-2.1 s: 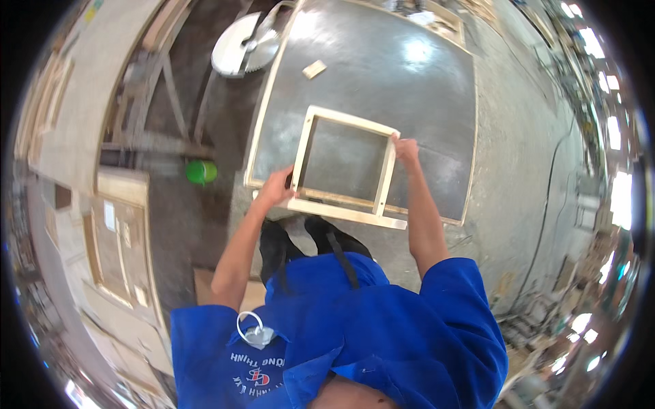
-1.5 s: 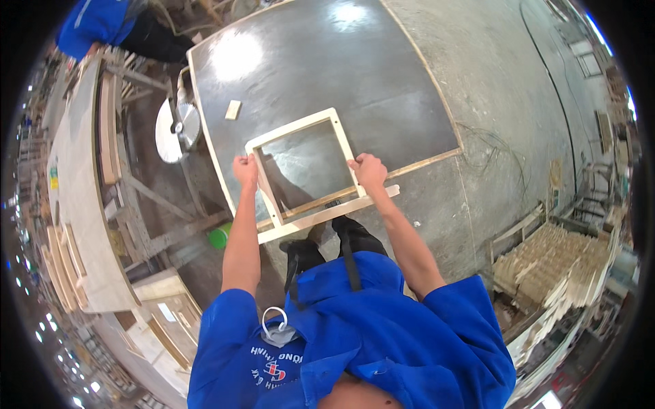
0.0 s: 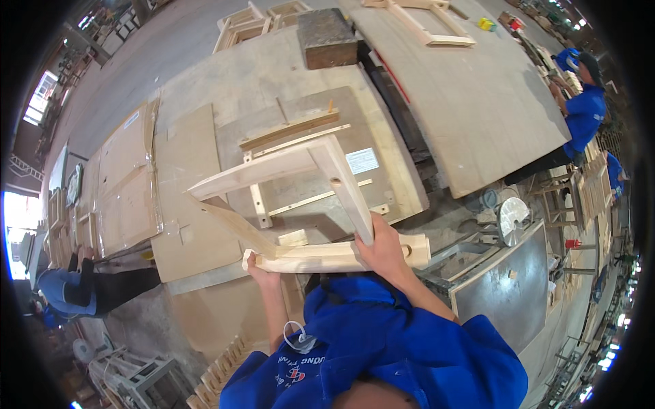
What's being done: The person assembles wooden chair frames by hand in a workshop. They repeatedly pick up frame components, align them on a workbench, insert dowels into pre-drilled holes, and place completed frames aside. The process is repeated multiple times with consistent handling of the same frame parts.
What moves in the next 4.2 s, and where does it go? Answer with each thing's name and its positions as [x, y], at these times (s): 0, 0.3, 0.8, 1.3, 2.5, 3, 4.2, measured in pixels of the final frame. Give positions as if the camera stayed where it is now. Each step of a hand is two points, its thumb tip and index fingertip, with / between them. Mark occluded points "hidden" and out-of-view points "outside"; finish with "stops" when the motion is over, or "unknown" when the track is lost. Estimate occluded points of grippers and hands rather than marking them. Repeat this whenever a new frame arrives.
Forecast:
wooden chair frame: [297, 210] [305, 188] [304, 186] [305, 182] [297, 177] stops
thin wooden dowel stick: [281, 109] [281, 109] [281, 109] [281, 109] [287, 173] [283, 174] [333, 151]
left hand: [249, 252]/[254, 242] [253, 249]/[256, 254] [256, 239]/[255, 245] [261, 238]/[257, 240] [265, 168]/[248, 166] stops
right hand: [359, 235]/[364, 214] [354, 196]/[359, 191] [348, 188]/[358, 188] [346, 183]/[357, 185] [285, 177]/[290, 189] [281, 173]/[282, 183] [334, 161]/[342, 167]

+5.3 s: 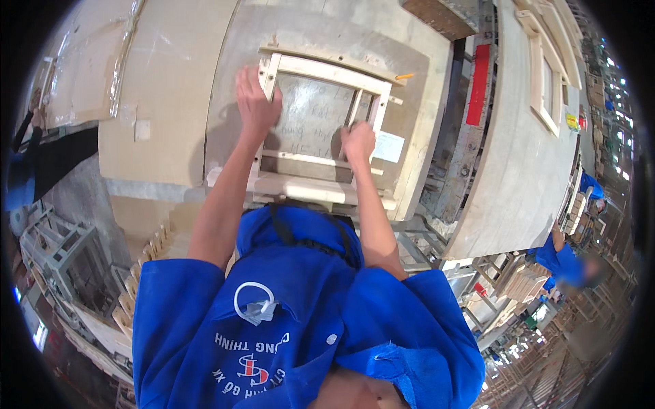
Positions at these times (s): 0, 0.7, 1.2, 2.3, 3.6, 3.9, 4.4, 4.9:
wooden chair frame: [317, 131] [318, 120] [144, 60] [165, 45] [165, 45] [165, 45] [165, 45] hidden
wooden chair frame: hidden hidden [588, 268] [588, 268] [551, 302] [506, 356] [437, 364] [369, 322]
thin wooden dowel stick: [352, 117] [454, 187] [423, 188] [369, 59] [353, 46] [353, 46] [353, 46] hidden
left hand: [281, 88]/[263, 67] [332, 207]/[324, 178] [189, 32]/[190, 36] [235, 196]/[233, 193] [247, 157]/[245, 154] [375, 257]/[388, 237] [381, 327]/[395, 330] [347, 295]/[354, 293]
right hand: [342, 126]/[354, 133] [437, 191]/[449, 186] [416, 189]/[419, 175] [364, 57]/[362, 59] [491, 206]/[504, 210] [450, 275]/[460, 275] [394, 400]/[404, 389] [339, 333]/[338, 329]

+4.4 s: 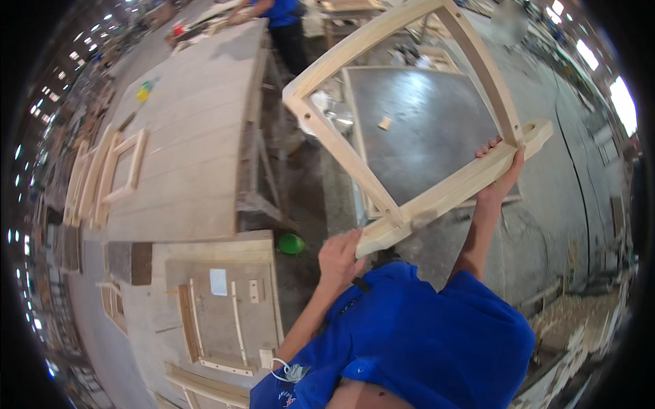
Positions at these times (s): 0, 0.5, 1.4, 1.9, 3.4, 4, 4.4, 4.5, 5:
wooden chair frame: [409, 118] [438, 197] [442, 180] [443, 178] [437, 183] [438, 182] [440, 178] [441, 174] [447, 167]
small flat wooden block: [385, 123] [385, 123] [385, 123] [385, 123] [417, 136] [424, 119] stops
left hand: [363, 251]/[360, 233] [390, 251]/[386, 244] [406, 234]/[400, 211] [422, 234]/[413, 212] [392, 170]/[379, 157] [419, 209]/[401, 201] [421, 206]/[402, 198] [421, 199]/[402, 190] [397, 141]/[390, 144]
right hand: [524, 154]/[497, 141] [471, 222]/[467, 222] [480, 195]/[490, 188] [455, 161]/[456, 153] [458, 168]/[462, 162] [456, 143]/[460, 144] [456, 142]/[460, 145] [457, 144]/[461, 147] [455, 163]/[460, 165]

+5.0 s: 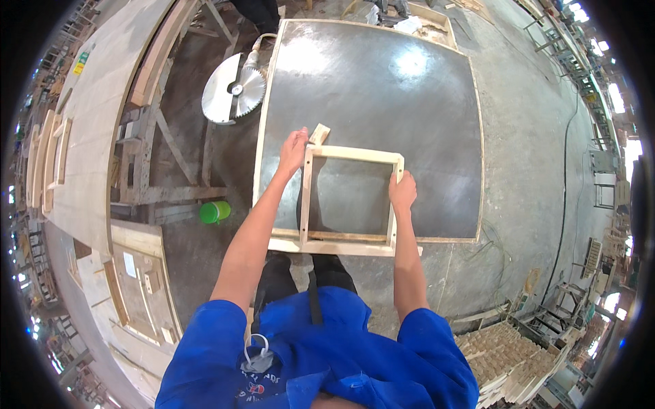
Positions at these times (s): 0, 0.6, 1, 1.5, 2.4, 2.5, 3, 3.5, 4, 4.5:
wooden chair frame: [350, 200] [354, 200] [353, 200] [351, 202] [365, 194] [358, 203] [210, 227] [132, 318] [88, 326] [106, 315]
small flat wooden block: [319, 134] [319, 134] [327, 123] stops
left hand: [306, 134]/[302, 133] [310, 159]/[308, 160] [305, 116]/[307, 123] [308, 235]/[301, 217] [354, 198]/[344, 179] [359, 238]/[354, 222] [259, 282]/[252, 271] [173, 336]/[162, 327] [116, 351]/[110, 342] [119, 362]/[118, 353]
right hand: [394, 173]/[401, 176] [397, 167]/[402, 165] [397, 169]/[401, 166] [402, 159]/[404, 166] [399, 210]/[406, 206] [402, 211]/[409, 208] [231, 230]/[236, 223] [123, 302]/[123, 295] [102, 310]/[105, 296] [110, 291]/[120, 295]

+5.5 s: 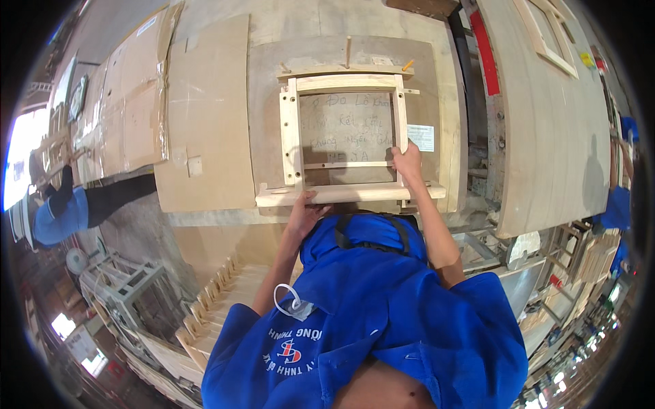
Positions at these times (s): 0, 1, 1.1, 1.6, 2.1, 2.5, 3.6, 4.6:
thin wooden dowel stick: [348, 52] [348, 52] [348, 52] [354, 51] [325, 124] [322, 116] [320, 123] [314, 119]
left hand: [310, 191]/[322, 192] [306, 112]/[272, 105] [304, 103]/[272, 96] [306, 105]/[284, 97] [307, 105]/[283, 97] [305, 106]/[283, 98] [304, 106]/[280, 99] [300, 98]/[288, 81]
right hand: [395, 148]/[395, 143] [394, 110]/[405, 109] [387, 76]/[385, 83] [365, 39]/[360, 37] [332, 133]/[333, 147] [324, 125]/[324, 137] [318, 128]/[312, 137] [309, 124]/[313, 132]

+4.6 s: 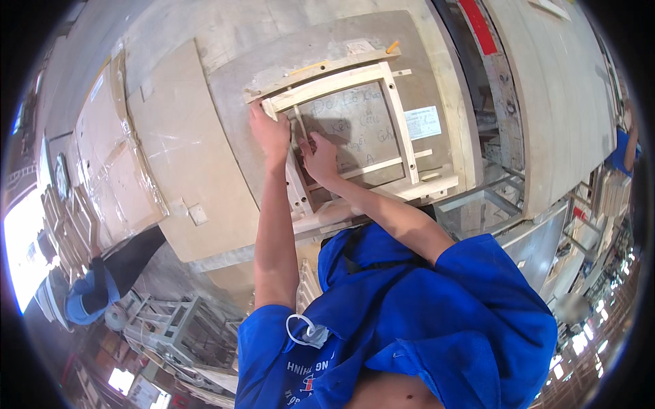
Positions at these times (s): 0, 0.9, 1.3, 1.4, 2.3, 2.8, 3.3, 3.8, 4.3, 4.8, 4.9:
wooden chair frame: [348, 143] [346, 144] [344, 144] [343, 145] [347, 146] [348, 146] [346, 144] [345, 143] [339, 140] [334, 142] [298, 154]
thin wooden dowel stick: [303, 131] [303, 129] [302, 130] [302, 128] [381, 111] [375, 112] [371, 105] [372, 117] [351, 100] [308, 69] hidden
left hand: [280, 115]/[261, 100] [277, 115]/[260, 101] [277, 115]/[260, 102] [278, 115]/[259, 102] [278, 111]/[261, 99] [277, 112]/[261, 100] [278, 111]/[261, 99] [278, 109]/[261, 99] [378, 196]/[363, 173] [382, 209]/[370, 191] [371, 213]/[355, 193]
right hand: [300, 140]/[305, 145] [301, 132]/[305, 137] [303, 130]/[302, 142] [302, 137]/[304, 147] [387, 126]/[391, 134] [382, 128]/[383, 135] [372, 110]/[370, 119] [376, 128]/[383, 136] [327, 51]/[329, 52] [397, 12]/outside [554, 20]/[558, 7]

